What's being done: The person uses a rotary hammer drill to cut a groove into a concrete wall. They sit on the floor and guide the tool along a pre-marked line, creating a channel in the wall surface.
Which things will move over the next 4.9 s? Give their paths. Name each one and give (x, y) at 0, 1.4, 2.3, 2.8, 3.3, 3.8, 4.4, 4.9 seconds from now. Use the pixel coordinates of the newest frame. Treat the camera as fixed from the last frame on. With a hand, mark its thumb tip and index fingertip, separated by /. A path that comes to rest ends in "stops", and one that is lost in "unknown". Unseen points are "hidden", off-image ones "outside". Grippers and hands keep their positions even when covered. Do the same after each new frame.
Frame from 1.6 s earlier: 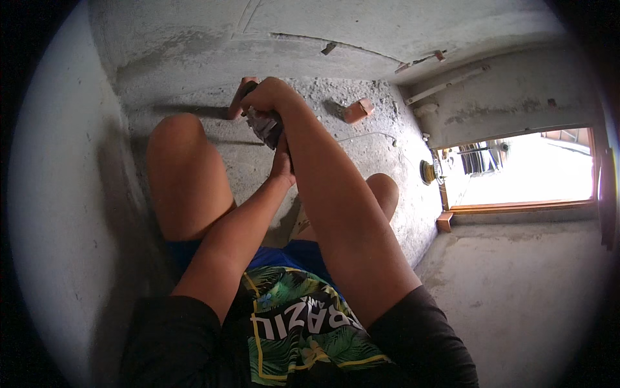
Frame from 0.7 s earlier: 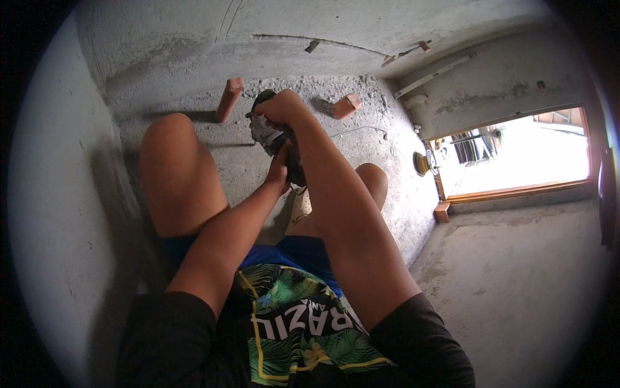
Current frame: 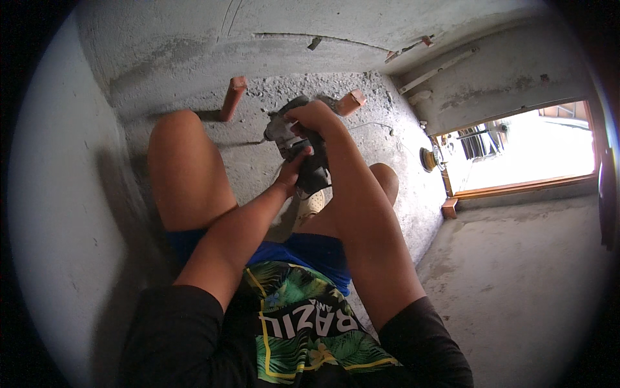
gray and black rotary hammer drill: (294, 144) (382, 81) (348, 73) (358, 72) (370, 87) (356, 79) (353, 86) (354, 85)
left hand: (308, 150)/(314, 149) (374, 96)/(352, 83) (346, 82)/(327, 72) (356, 82)/(337, 75) (363, 101)/(348, 92) (354, 88)/(336, 82) stops
right hand: (286, 117)/(293, 125) (400, 98)/(394, 96) (363, 92)/(359, 95) (374, 89)/(368, 91) (388, 108)/(383, 109) (372, 100)/(367, 100) (364, 105)/(361, 107) (364, 103)/(361, 106)

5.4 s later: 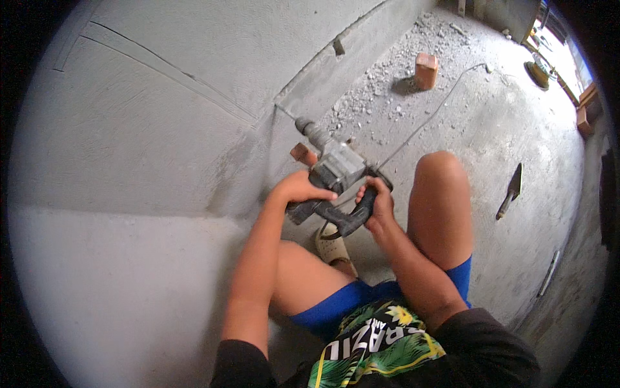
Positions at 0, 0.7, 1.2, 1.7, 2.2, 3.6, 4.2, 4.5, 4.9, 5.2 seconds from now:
gray and black rotary hammer drill: (338, 169) (294, 169) (277, 196) (278, 203) (283, 201) (286, 197) (297, 198) (314, 204) (320, 205) (316, 192)
left hand: (333, 202)/(320, 187) (289, 205)/(285, 195) (274, 228)/(266, 214) (275, 239)/(267, 223) (278, 234)/(267, 217) (280, 230)/(271, 213) (292, 229)/(282, 213) (313, 239)/(298, 223) (318, 242)/(300, 216) (313, 230)/(290, 198)
right hand: (369, 178)/(366, 183) (322, 172)/(322, 179) (308, 199)/(303, 212) (303, 216)/(304, 218) (309, 212)/(307, 216) (308, 210)/(308, 213) (322, 204)/(322, 211) (363, 205)/(349, 215) (371, 200)/(355, 217) (364, 188)/(350, 205)

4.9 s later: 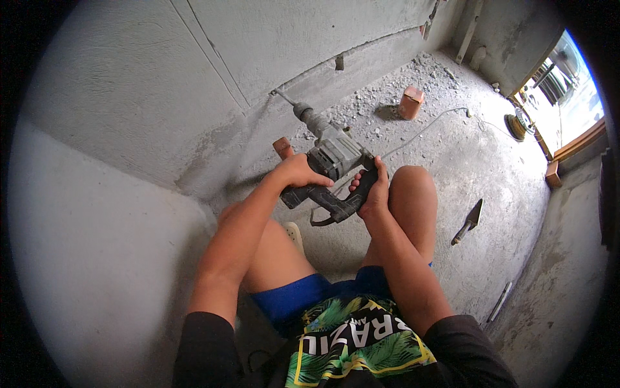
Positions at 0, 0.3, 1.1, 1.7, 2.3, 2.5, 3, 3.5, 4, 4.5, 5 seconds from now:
gray and black rotary hammer drill: (335, 156) (330, 149) (340, 126) (347, 139) (348, 155) (351, 159) (348, 146) (371, 140) (360, 133) (342, 123) (332, 124)
left hand: (329, 188)/(308, 169) (323, 179)/(299, 155) (339, 149)/(324, 144) (346, 163)/(331, 156) (341, 179)/(325, 167) (343, 180)/(325, 162) (339, 164)/(322, 149) (365, 164)/(349, 156) (348, 165)/(339, 156) (347, 155)/(340, 143) (344, 148)/(336, 141)
right hand: (381, 157)/(363, 172) (373, 150)/(357, 165) (378, 118)/(367, 132) (386, 132)/(374, 145) (385, 161)/(369, 173) (382, 169)/(369, 180) (377, 159)/(363, 168) (406, 144)/(391, 157) (378, 125)/(372, 140) (347, 131)/(352, 131) (330, 144)/(335, 136)

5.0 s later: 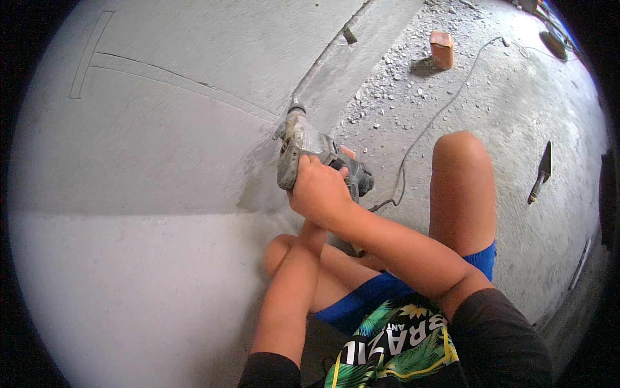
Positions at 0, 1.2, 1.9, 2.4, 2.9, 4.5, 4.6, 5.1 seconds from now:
gray and black rotary hammer drill: (310, 150) (287, 180) (273, 190) (271, 190) (269, 194) (279, 187) (294, 179) (361, 140)
left hand: (337, 168)/(335, 156) (298, 182)/(312, 165) (270, 195)/(293, 167) (266, 195)/(286, 173) (258, 200)/(277, 181) (299, 196)/(299, 177) (318, 193)/(315, 175) (361, 170)/(346, 157)
right hand: (302, 184)/(308, 171) (260, 219)/(265, 210) (256, 226)/(261, 217) (253, 226)/(260, 218) (254, 228)/(260, 220) (261, 222)/(264, 210) (284, 212)/(293, 196) (391, 138)/(389, 144)

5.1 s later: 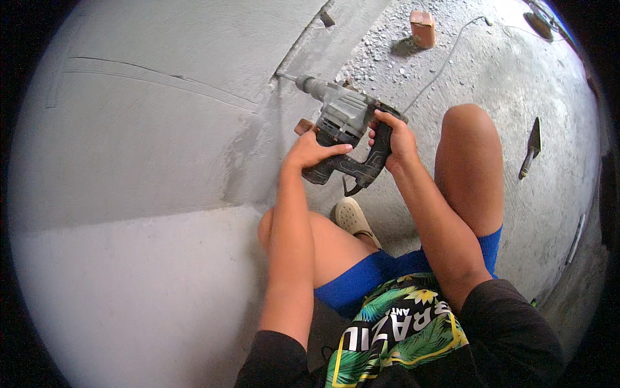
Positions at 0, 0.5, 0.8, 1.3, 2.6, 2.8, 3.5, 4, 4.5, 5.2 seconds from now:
gray and black rotary hammer drill: (345, 117) (376, 123) (388, 141) (370, 155) (355, 155) (350, 151) (337, 139) (329, 132) (336, 140) (359, 140)
left hand: (347, 149)/(330, 137) (378, 155)/(364, 149) (390, 177)/(376, 169) (371, 192)/(360, 183) (354, 188)/(346, 178) (351, 186)/(341, 178) (339, 173)/(331, 164) (333, 166)/(326, 159) (337, 173)/(330, 166) (359, 174)/(351, 166)
right hand: (377, 112)/(376, 119) (404, 120)/(400, 124) (419, 144)/(413, 147) (405, 158)/(401, 160) (391, 152)/(387, 157) (385, 151)/(385, 157) (372, 132)/(372, 142) (363, 126)/(359, 133) (371, 137)/(370, 145) (396, 136)/(392, 140)

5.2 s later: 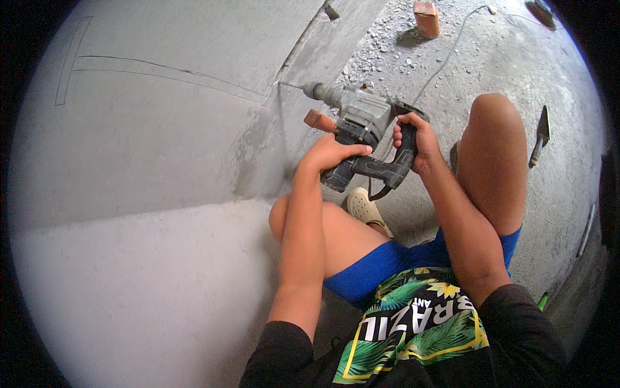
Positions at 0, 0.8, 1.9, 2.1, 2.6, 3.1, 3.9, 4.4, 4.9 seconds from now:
gray and black rotary hammer drill: (365, 120) (324, 43) (338, 22) (339, 26) (344, 24) (327, 30) (321, 46) stops
left hand: (367, 153)/(358, 147) (344, 56)/(344, 62) (346, 25)/(336, 40) (349, 29)/(338, 43) (356, 28)/(346, 42) (343, 33)/(335, 49) (338, 57)/(331, 68) (337, 60)/(330, 70) (340, 53)/(333, 66)
right hand: (401, 116)/(398, 120) (341, 12)/(346, 18) (353, 9)/outside (354, 11)/(360, 0) (354, 12)/(364, 8) (338, 15)/(350, 10) (338, 29)/(354, 22) (337, 32)/(351, 23) (341, 30)/(358, 26)

